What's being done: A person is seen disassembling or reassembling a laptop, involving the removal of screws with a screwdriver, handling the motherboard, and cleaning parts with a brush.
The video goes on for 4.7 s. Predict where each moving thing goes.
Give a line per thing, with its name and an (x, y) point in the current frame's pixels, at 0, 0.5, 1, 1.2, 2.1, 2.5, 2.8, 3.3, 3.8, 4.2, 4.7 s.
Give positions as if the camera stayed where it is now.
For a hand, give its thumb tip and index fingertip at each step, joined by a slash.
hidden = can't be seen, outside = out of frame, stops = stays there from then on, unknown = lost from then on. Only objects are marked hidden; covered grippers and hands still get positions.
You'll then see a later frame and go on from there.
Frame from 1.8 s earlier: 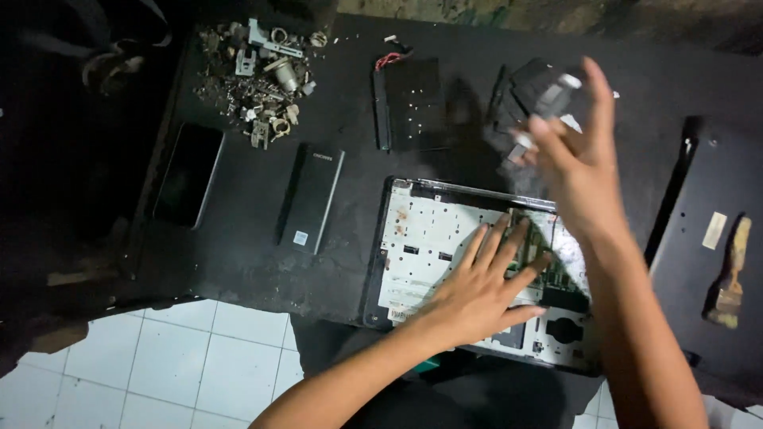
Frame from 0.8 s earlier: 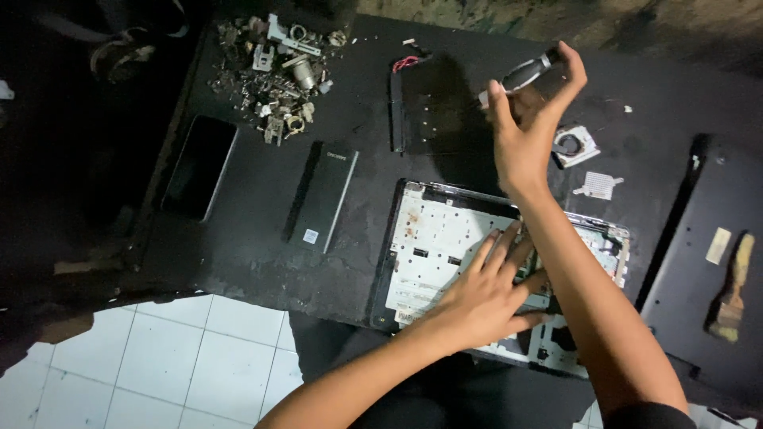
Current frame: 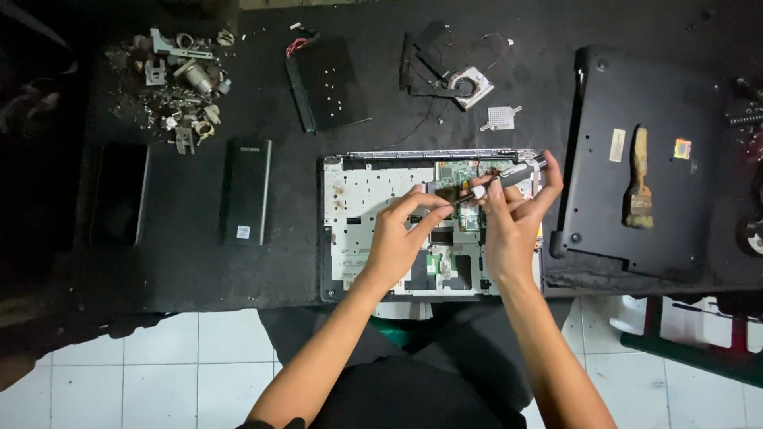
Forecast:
black and white screwdriver: (505, 180) (520, 216) (517, 211) (515, 211) (601, 144) (589, 144) (584, 146) (577, 147) stops
left hand: (449, 209)/(448, 204) (455, 212)/(450, 208) (455, 213)/(450, 208) (454, 213)/(450, 210) (488, 242)/(488, 209) stops
right hand: (494, 184)/(545, 156) (514, 210)/(591, 203) (496, 214)/(575, 203) (488, 211)/(571, 198) (583, 151)/(656, 122) (568, 152)/(639, 118) (566, 155)/(626, 126) (561, 158)/(615, 126) (543, 158)/(614, 127) (550, 158)/(606, 130) (549, 157)/(607, 127)

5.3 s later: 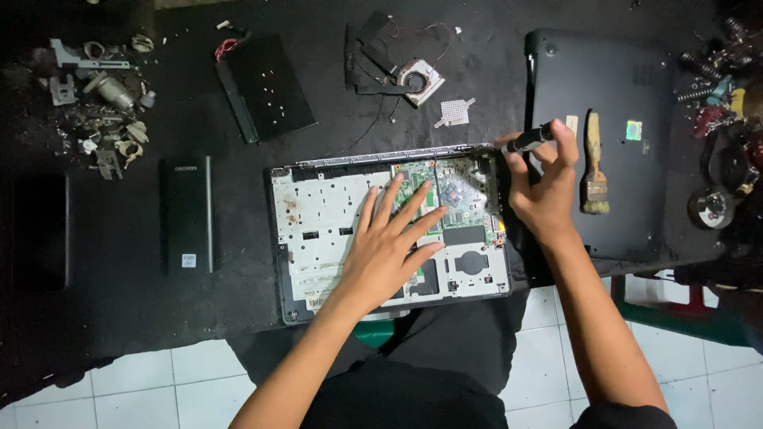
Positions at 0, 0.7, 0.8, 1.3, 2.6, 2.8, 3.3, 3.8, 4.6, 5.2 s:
black and white screwdriver: (528, 139) (523, 141) (524, 139) (368, 67) (384, 84) (475, 156) (467, 173) (455, 199) (439, 136) (422, 144)
left hand: (443, 245)/(446, 210) (437, 249)/(443, 208) (436, 250)/(442, 209) (426, 249)/(435, 215) (408, 234)/(415, 223) (410, 227)/(396, 208) (407, 214)/(406, 208) (404, 213)/(409, 207) (415, 226)/(412, 212) (429, 239)/(423, 214)
right hand: (509, 151)/(557, 116) (512, 152)/(548, 124) (512, 153)/(552, 117) (353, 85)/(392, 22) (364, 100)/(413, 54) (458, 165)/(510, 129) (448, 184)/(505, 143) (431, 211)/(486, 174) (424, 145)/(475, 108) (416, 159)/(442, 120)

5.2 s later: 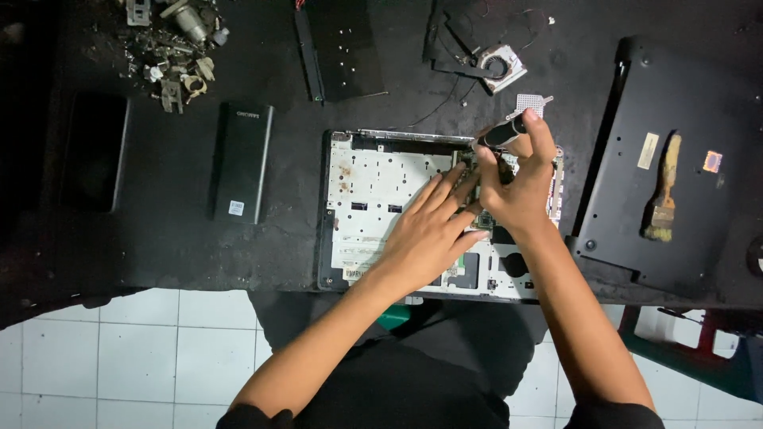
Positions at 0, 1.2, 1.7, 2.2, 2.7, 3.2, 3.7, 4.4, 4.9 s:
left hand: (487, 234)/(483, 207) (485, 233)/(486, 206) (484, 234)/(485, 208) (484, 233)/(482, 211) (485, 233)/(482, 213) (484, 232)/(482, 210) (486, 233)/(485, 208) (489, 244)/(484, 220) (343, 94)/(337, 80)
right hand: (485, 149)/(532, 112) (471, 146)/(537, 103) (476, 144)/(539, 103) (473, 143)/(532, 99) (472, 147)/(527, 102) (468, 147)/(516, 104) (474, 149)/(516, 108) stops

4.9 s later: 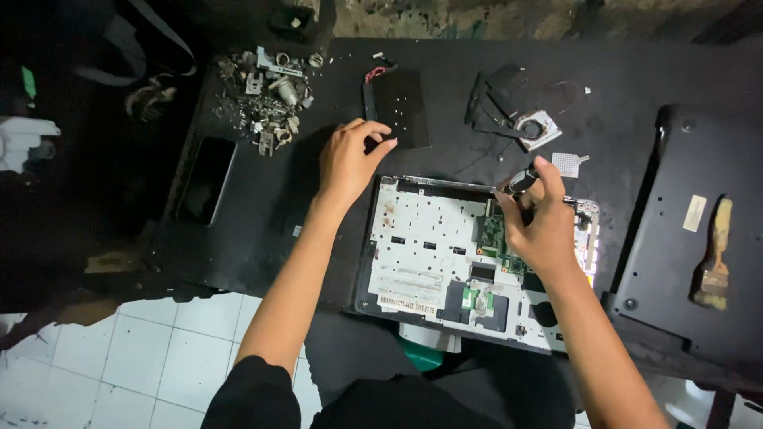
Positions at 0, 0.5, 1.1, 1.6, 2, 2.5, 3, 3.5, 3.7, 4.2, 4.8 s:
black and white screwdriver: (520, 181) (518, 182) (520, 180) (521, 180) (517, 184) (599, 410) outside (564, 421) (571, 407) (575, 283) (543, 267)
left hand: (392, 145)/(388, 134) (391, 116)/(389, 116) (408, 97)/(401, 98) (407, 92)/(404, 93) (390, 150)/(394, 153) (433, 328)/(432, 300) (456, 352)/(454, 319) (471, 349)/(463, 318) (483, 341)/(476, 314) (495, 273)/(508, 246) (489, 262)/(512, 247)
right hand: (505, 196)/(538, 160) (504, 198)/(537, 161) (504, 197)/(539, 158) (504, 197)/(539, 156) (503, 197)/(534, 162) (542, 376)/(578, 381) (514, 401)/(526, 382) (507, 394)/(531, 381) (517, 396)/(558, 371) (552, 280)/(630, 283) (526, 273)/(572, 261)

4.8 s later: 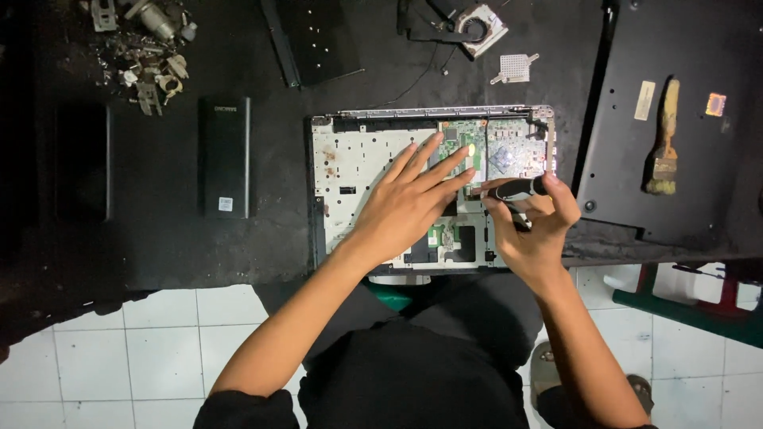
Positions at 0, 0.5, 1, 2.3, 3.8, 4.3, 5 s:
black and white screwdriver: (510, 191) (496, 193) (484, 205) (487, 205) (491, 196) (509, 182) (550, 147)
right hand: (492, 200)/(542, 178) (475, 205)/(522, 174) (472, 209)/(499, 189) (470, 207)/(494, 182) (476, 203)/(503, 181) (505, 193)/(548, 155) (541, 84)/(561, 50)

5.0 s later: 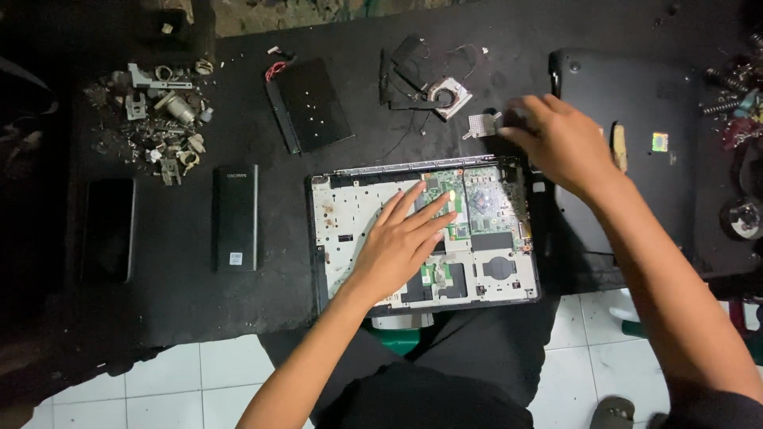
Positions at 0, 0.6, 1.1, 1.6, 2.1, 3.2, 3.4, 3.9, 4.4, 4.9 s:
black and white screwdriver: (517, 187) (539, 164) stops
wooden paintbrush: (619, 153) (619, 153) (623, 165) (567, 201) (479, 219) (512, 229) (520, 244) (526, 274) (549, 264) (549, 273)
small metal heatsink plate: (482, 125) (486, 135) (419, 222) (432, 208) (428, 203) (427, 203) (433, 221) (430, 238) (435, 250) (432, 249)
left hand: (442, 235)/(456, 217) (434, 227)/(445, 200) (429, 229)/(427, 219) (426, 223)/(431, 194) (421, 222)/(425, 195) (420, 221)/(428, 184) (434, 237)/(450, 201) (432, 249)/(450, 225) (432, 256)/(422, 233) (436, 258)/(446, 238)
right hand: (505, 136)/(517, 109) (482, 150)/(483, 137) (579, 157)/(600, 150) (554, 201)/(552, 201) (466, 222)/(466, 219) (517, 221)/(505, 216) (516, 235)/(508, 228) (503, 268)/(502, 253) (530, 259)/(518, 252) (533, 267)/(522, 265)

